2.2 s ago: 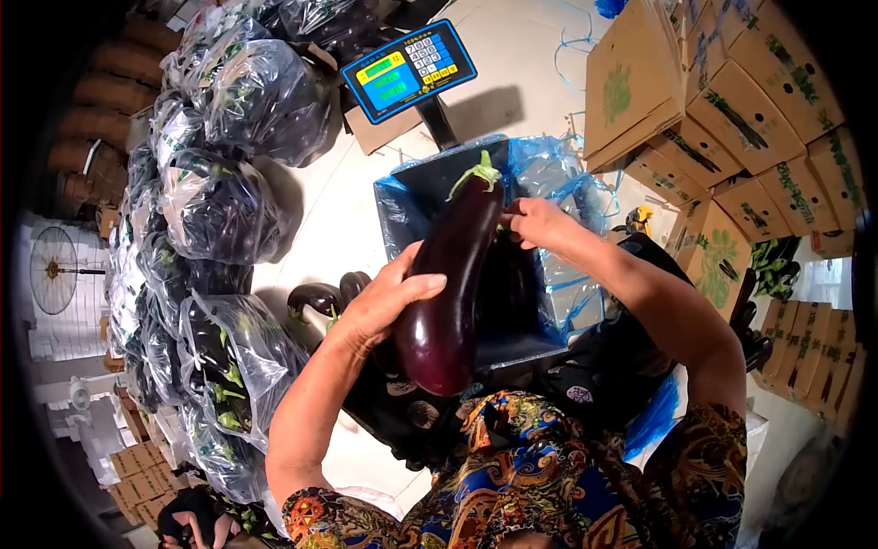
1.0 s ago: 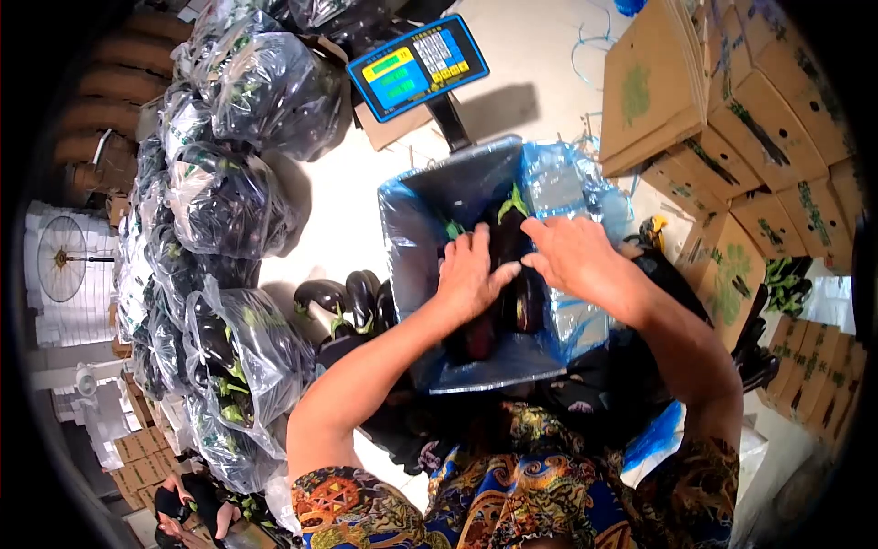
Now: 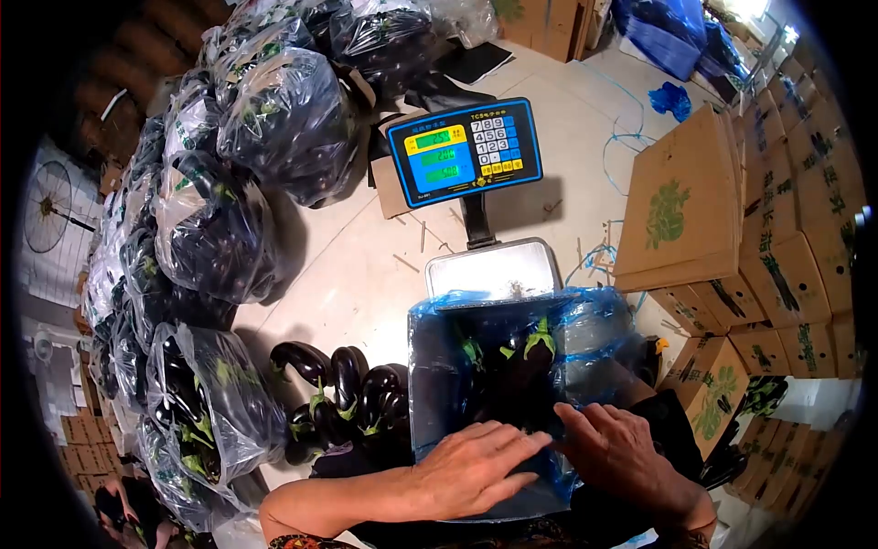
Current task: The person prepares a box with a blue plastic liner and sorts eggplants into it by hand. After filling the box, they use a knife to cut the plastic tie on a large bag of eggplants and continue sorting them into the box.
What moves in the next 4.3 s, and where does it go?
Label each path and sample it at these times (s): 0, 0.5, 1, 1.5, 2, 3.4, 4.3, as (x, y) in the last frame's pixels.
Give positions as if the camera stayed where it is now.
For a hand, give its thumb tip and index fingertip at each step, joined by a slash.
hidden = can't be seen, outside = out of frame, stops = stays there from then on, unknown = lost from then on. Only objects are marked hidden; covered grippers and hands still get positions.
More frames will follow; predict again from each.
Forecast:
cardboard box: (501, 405) (491, 399) (473, 415) (478, 412) (476, 410) (464, 395) (468, 409)
blue plastic liner: (508, 391) (493, 388) (485, 409) (496, 407) (493, 406) (483, 389) (485, 407)
thick dark eggplant: (329, 420) (329, 420) (329, 420) (332, 437) (351, 465) (351, 465) hidden
glossy dark eggplant: hidden hidden (349, 504) (337, 496) (328, 481) (313, 487) (313, 487)
long dark eggplant: hidden hidden hidden hidden hidden (227, 413) (328, 461)
left hand: (528, 476)/(546, 432) (497, 515)/(512, 472) (332, 487)/(333, 480) (345, 441)/(323, 440) (344, 483)/(333, 486) (244, 434)/(232, 426) (335, 495)/(317, 479)
right hand: (563, 447)/(562, 407) (546, 446)/(544, 408) (515, 439)/(503, 412) (503, 427)/(500, 404) (504, 427)/(487, 405) (487, 419)/(485, 394) (472, 412)/(479, 387)

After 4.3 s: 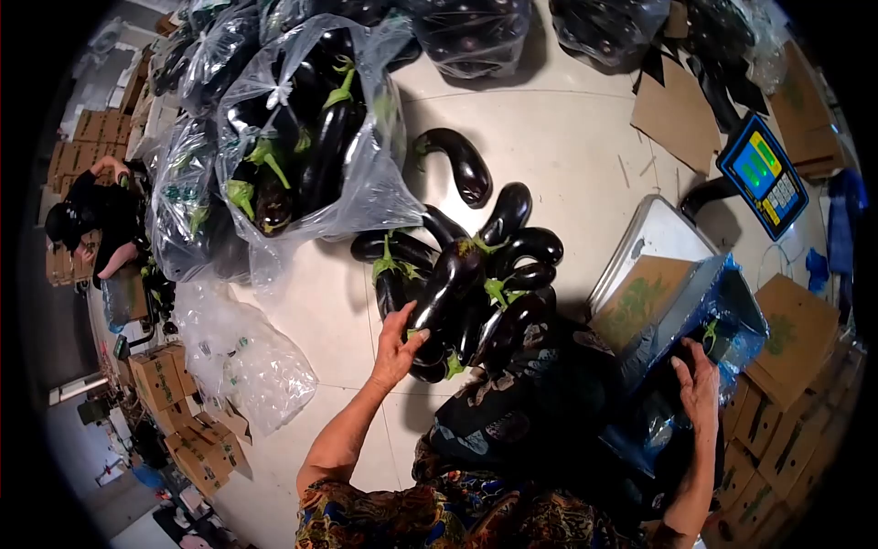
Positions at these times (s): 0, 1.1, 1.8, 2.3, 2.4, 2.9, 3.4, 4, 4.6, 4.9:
cardboard box: (668, 350) (653, 369) (654, 353) (663, 360) (661, 358) (659, 351) (661, 349) (662, 349) (647, 335) (636, 335)
blue plastic liner: (686, 360) (690, 368) (701, 373) (714, 400) (712, 398) (710, 395) (714, 394) (715, 397) (694, 372) (676, 363)
curved dark eggplant: (530, 246) (530, 248) (560, 161) (709, 343) (694, 338) (687, 324) (701, 318) (703, 321) (521, 183) (451, 220)
left hand: (423, 334)/(413, 302) (519, 257)/(551, 225) (624, 171)/(601, 103) (741, 381)/(790, 344) (729, 375)/(772, 337) (725, 341)/(759, 331) (743, 338)/(760, 340) (724, 339)/(760, 342) (577, 184)/(558, 128) (477, 245)/(459, 212)
right hand: (679, 357)/(687, 340) (714, 378)/(725, 362) (717, 398)/(731, 384) (727, 408)/(735, 405) (723, 409)/(732, 405) (714, 416)/(724, 407) (715, 417)/(723, 410) (714, 419)/(722, 413) (693, 409)/(701, 404) (672, 397)/(684, 389)

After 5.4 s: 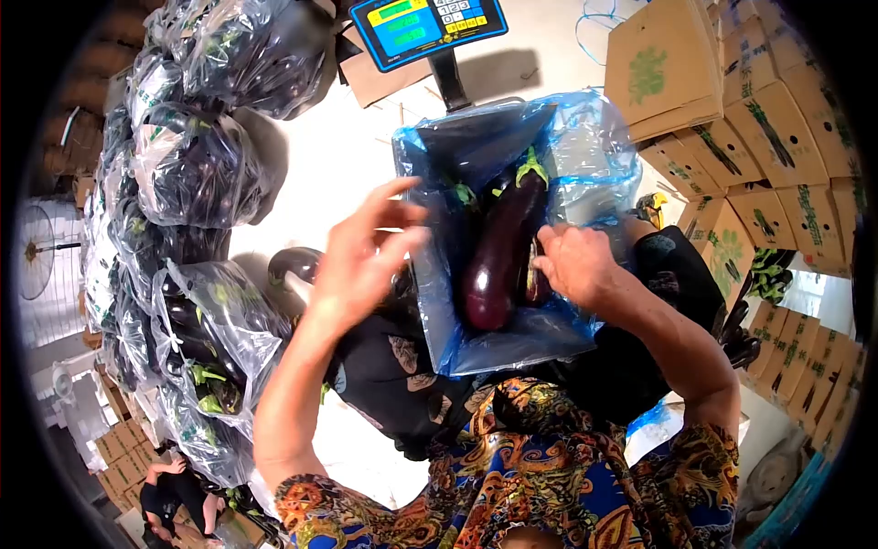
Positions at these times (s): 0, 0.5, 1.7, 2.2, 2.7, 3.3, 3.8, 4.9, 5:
cardboard box: (501, 240) (505, 233) (509, 216) (510, 235) stops
blue plastic liner: (508, 233) (518, 227) (514, 208) (510, 212) (509, 220) (509, 243) (513, 252) (505, 278) (504, 268)
left hand: (413, 236)/(405, 189) (525, 244)/(503, 176) (441, 149)/(408, 87) (443, 163)/(403, 101) (388, 128)/(386, 125) (406, 160)/(396, 138) (479, 293)/(494, 276) (466, 305)/(461, 238) (454, 286)/(444, 214)
right hand: (538, 262)/(550, 247) (566, 255)/(576, 234) (592, 138)/(593, 69) (566, 137)/(563, 71) (582, 114)/(575, 107) (600, 241)/(604, 234) (506, 238)/(505, 231) (578, 299)/(591, 259) (573, 283)/(589, 236)

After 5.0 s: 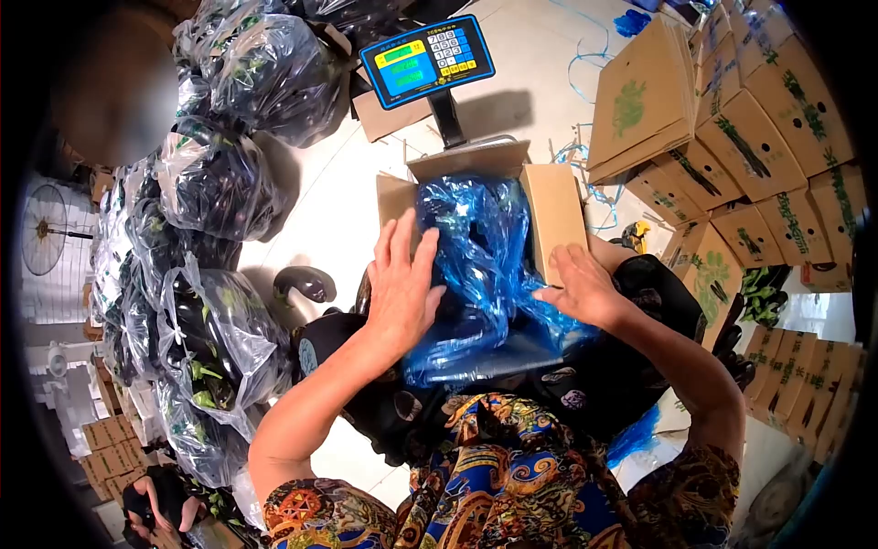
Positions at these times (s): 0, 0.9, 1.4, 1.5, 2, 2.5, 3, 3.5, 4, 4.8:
blue plastic liner: (477, 277) (487, 243) (494, 251) (496, 240) (495, 230) (502, 222) (490, 232) (496, 227) (493, 235) (496, 238)
left hand: (432, 291)/(423, 224) (439, 326)/(423, 297) (444, 276)/(446, 277) (455, 216)/(457, 218) (473, 265)/(480, 221) (460, 210)/(509, 151) (473, 237)/(480, 225) (523, 259)/(526, 249) (519, 323)/(539, 312) (516, 230)/(516, 173)
right hand: (544, 296)/(560, 253) (565, 308)/(577, 276) (558, 247)/(560, 262) (537, 209)/(536, 223) (525, 293)/(537, 289) (507, 286)/(531, 216) (503, 207)/(509, 206) (489, 196)/(491, 193) (500, 251)/(492, 246) (517, 286)/(515, 275)

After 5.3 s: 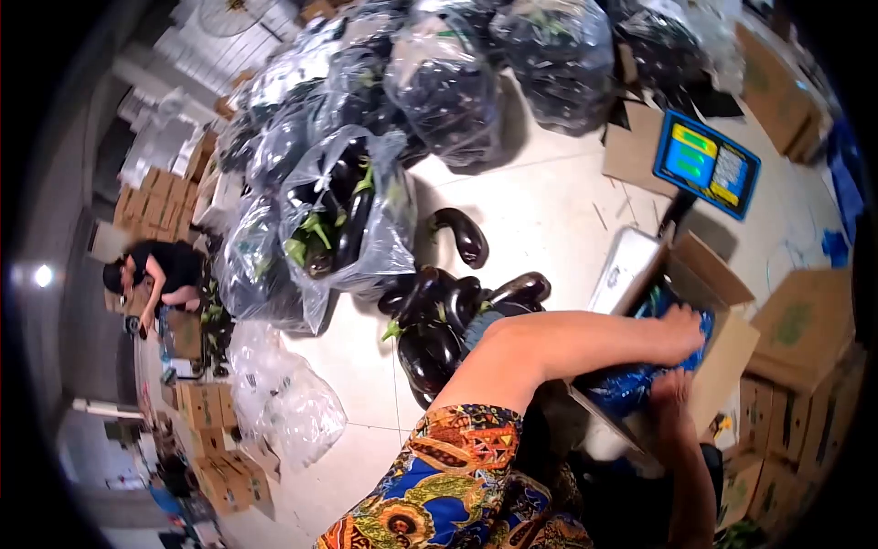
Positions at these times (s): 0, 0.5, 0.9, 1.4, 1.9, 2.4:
long green-stemmed eggplant: (355, 222) (355, 222) (362, 209) (346, 212) (437, 314) (429, 314)
left hand: (683, 349)/(686, 342) (422, 208)/(420, 192) (362, 243)/(344, 223) (351, 238)/(331, 220) (437, 322)/(426, 293) (389, 238)/(369, 227)
right hand: (644, 409)/(649, 392) (658, 407)/(666, 403) (642, 417)/(654, 404) (638, 416)/(649, 406) (650, 415)/(661, 409) (631, 415)/(641, 408)

